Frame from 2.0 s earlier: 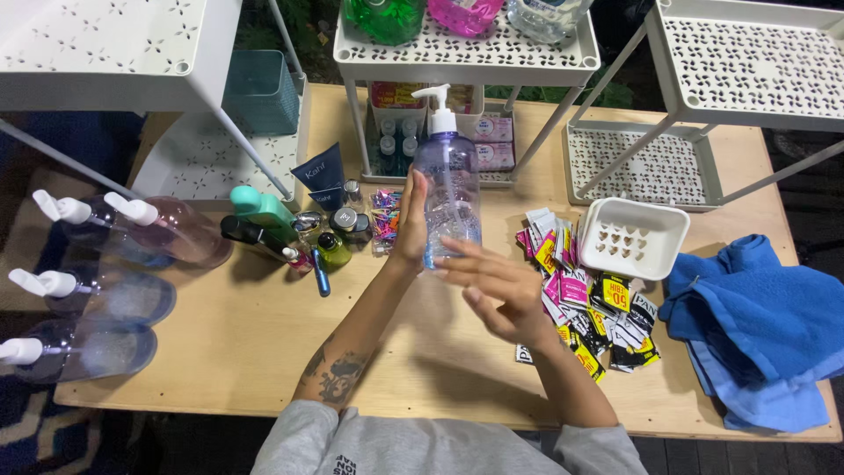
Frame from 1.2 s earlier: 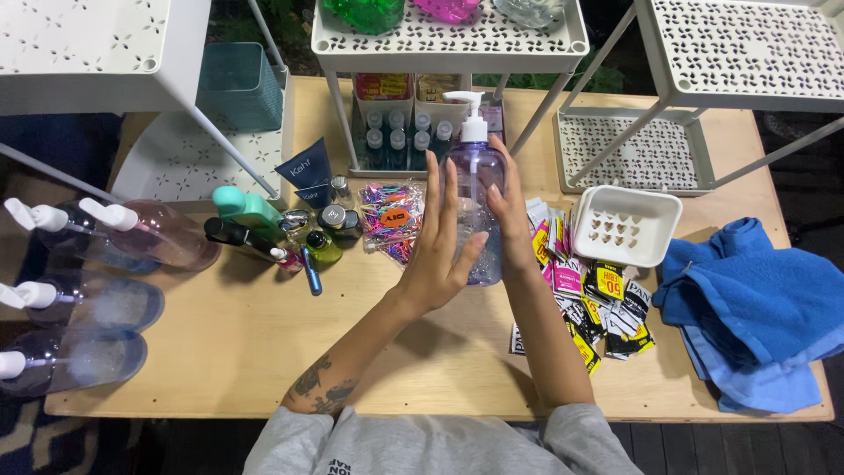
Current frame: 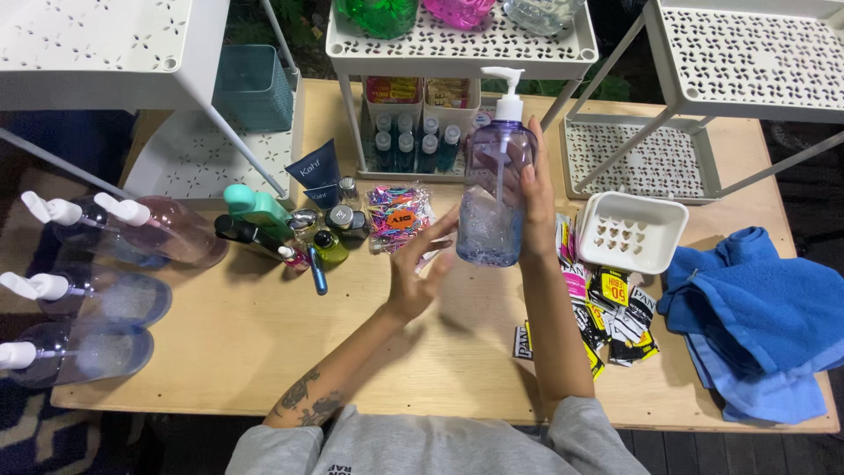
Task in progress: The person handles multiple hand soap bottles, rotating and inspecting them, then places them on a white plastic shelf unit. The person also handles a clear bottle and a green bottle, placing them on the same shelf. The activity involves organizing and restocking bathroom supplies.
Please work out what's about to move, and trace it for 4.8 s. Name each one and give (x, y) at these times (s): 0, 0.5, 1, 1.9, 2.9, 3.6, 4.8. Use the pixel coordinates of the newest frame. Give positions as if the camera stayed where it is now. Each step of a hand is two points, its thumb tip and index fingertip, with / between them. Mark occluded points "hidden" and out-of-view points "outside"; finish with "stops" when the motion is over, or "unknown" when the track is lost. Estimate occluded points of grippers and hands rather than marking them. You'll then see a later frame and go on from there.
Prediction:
clear purple pump bottle: (496, 191) (465, 215) (448, 198) (432, 181) outside outside outside
left hand: (448, 248)/(446, 200) (451, 197)/(466, 181) (427, 187)/(432, 172) (433, 213)/(380, 149) outside outside outside
right hand: (527, 168)/(530, 120) (482, 207)/(506, 151) (458, 264)/(454, 231) (443, 239)/(451, 202) (349, 247)/(331, 243) (336, 244)/(323, 244) (336, 241)/(323, 241)

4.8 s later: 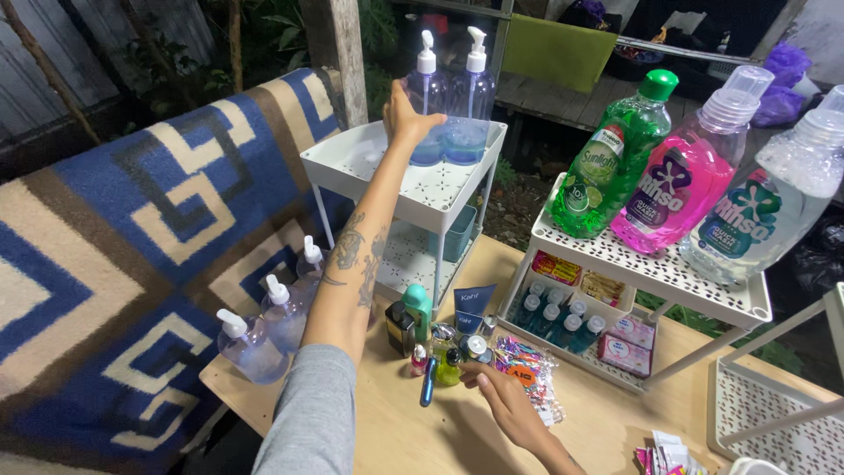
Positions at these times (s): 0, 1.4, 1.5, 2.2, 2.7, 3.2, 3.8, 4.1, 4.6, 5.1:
clear purple pump bottle: (423, 112) (416, 152) (416, 152) hidden hidden hidden hidden hidden hidden hidden
clear purple pump bottle: (251, 350) (248, 347) (251, 352) (415, 404) (578, 448) (587, 423) (563, 408) (575, 424) (556, 402) (625, 420)
left hand: (442, 120)/(403, 83) (279, 352)/(203, 345) (280, 352)/(208, 347) (390, 417)/(399, 368) (612, 437)/(609, 378) (604, 426)/(583, 355) (573, 381)/(570, 349) (577, 390)/(586, 361) (539, 350)/(566, 334) (638, 467)/(629, 382)
right hand: (479, 373)/(462, 367) (299, 374)/(294, 351) (298, 375)/(292, 352) (438, 374)/(429, 335) (613, 427)/(580, 405) (646, 415)/(623, 379) (631, 448)/(633, 422) (597, 400)/(623, 365) (574, 459)/(588, 421) (653, 420)/(673, 377)

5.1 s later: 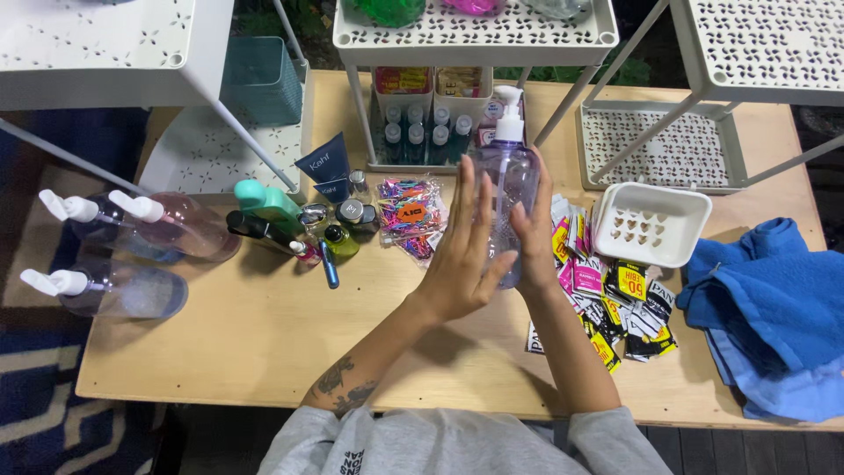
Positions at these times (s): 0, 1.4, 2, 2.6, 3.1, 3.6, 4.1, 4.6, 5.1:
clear purple pump bottle: (501, 211) (480, 231) (471, 208) (460, 219) (461, 201) (472, 219) (478, 210) (474, 218) (488, 204)
left hand: (516, 253)/(487, 179) (464, 206)/(457, 158) (485, 204)/(445, 147) (429, 177)/(458, 166) (416, 171)/(454, 144) (469, 208)/(465, 157) (491, 258)/(481, 208) (501, 202)/(499, 166) (484, 266)/(503, 239)
right hand: (516, 206)/(532, 147) (524, 186)/(493, 168) (502, 194)/(511, 147) (442, 234)/(472, 162) (487, 210)/(494, 151) (492, 217)/(482, 170) (491, 201)/(493, 171) (482, 209)/(492, 174) (509, 189)/(500, 169)

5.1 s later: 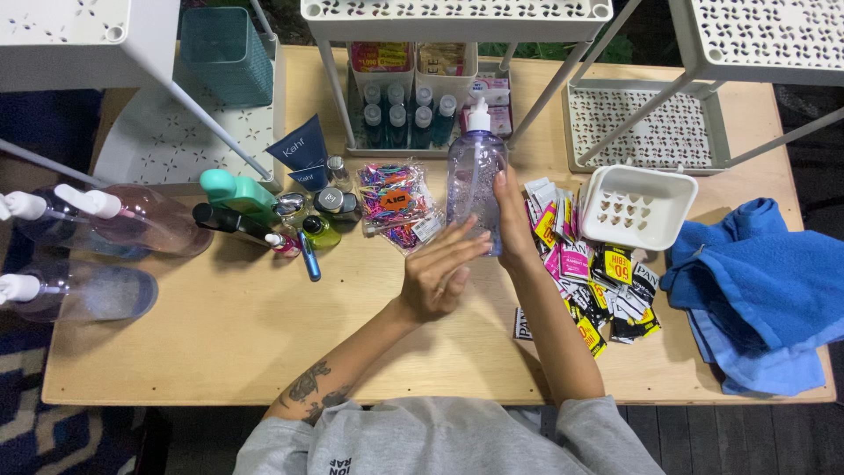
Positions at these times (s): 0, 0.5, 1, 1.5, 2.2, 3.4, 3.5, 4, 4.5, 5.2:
clear purple pump bottle: (476, 191) (473, 195) (451, 188) (468, 206) (447, 177) (469, 193) (471, 193) (471, 189) (411, 198) outside
left hand: (472, 258)/(492, 229) (512, 247)/(482, 177) (429, 180)/(423, 145) (448, 193)/(445, 151) (422, 161)/(418, 123) (446, 190)/(432, 136) (455, 200)/(430, 142) (466, 238)/(437, 188) (424, 238)/(378, 169) outside
right hand: (498, 175)/(488, 154) (500, 179)/(485, 148) (442, 253)/(434, 218) (484, 158)/(475, 112) (449, 280)/(441, 243) (481, 187)/(497, 133) (486, 187)/(495, 137) (512, 171)/(494, 137) (447, 175)/(429, 140) (336, 180)/(304, 189)

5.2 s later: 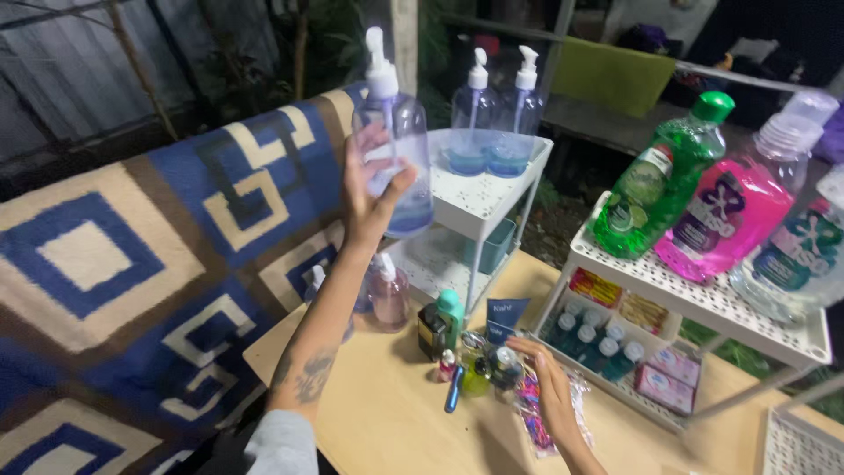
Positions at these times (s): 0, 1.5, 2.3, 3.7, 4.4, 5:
clear purple pump bottle: (393, 161) (426, 126) (426, 169) hidden hidden hidden
clear purple pump bottle: (324, 303) hidden (329, 316) (682, 472) (641, 451) (631, 448)
left hand: (414, 170)/(377, 126) (445, 125)/(396, 93) (355, 328)/(299, 303) outside/(673, 471) outside (626, 432)/(629, 418)
right hand: (541, 357)/(510, 348) (509, 331)/(480, 330) (353, 356)/(363, 325) outside/(687, 444) (679, 463)/(650, 429) (679, 458)/(688, 424)

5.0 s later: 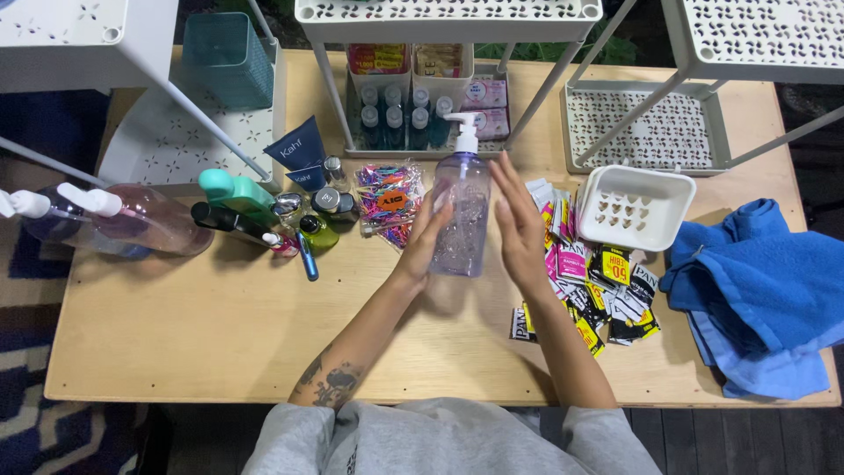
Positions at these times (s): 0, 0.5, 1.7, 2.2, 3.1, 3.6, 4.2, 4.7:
clear purple pump bottle: (460, 214) (448, 195) (404, 190) (273, 229) (276, 230) (261, 205) (331, 155) (205, 207)
left hand: (450, 204)/(454, 183) (419, 187)/(434, 164) (416, 274)/(396, 213) (277, 217)/(186, 180) (252, 235)/(255, 179) (209, 220)/(188, 167) (322, 263)/(317, 229) (266, 233)/(140, 176)
right hand: (496, 200)/(496, 162) (440, 251)/(444, 203) (431, 157)/(411, 132) (288, 194)/(266, 159) (255, 276)/(231, 206) (277, 247)/(276, 155) (353, 149)/(352, 87) (277, 269)/(256, 194)

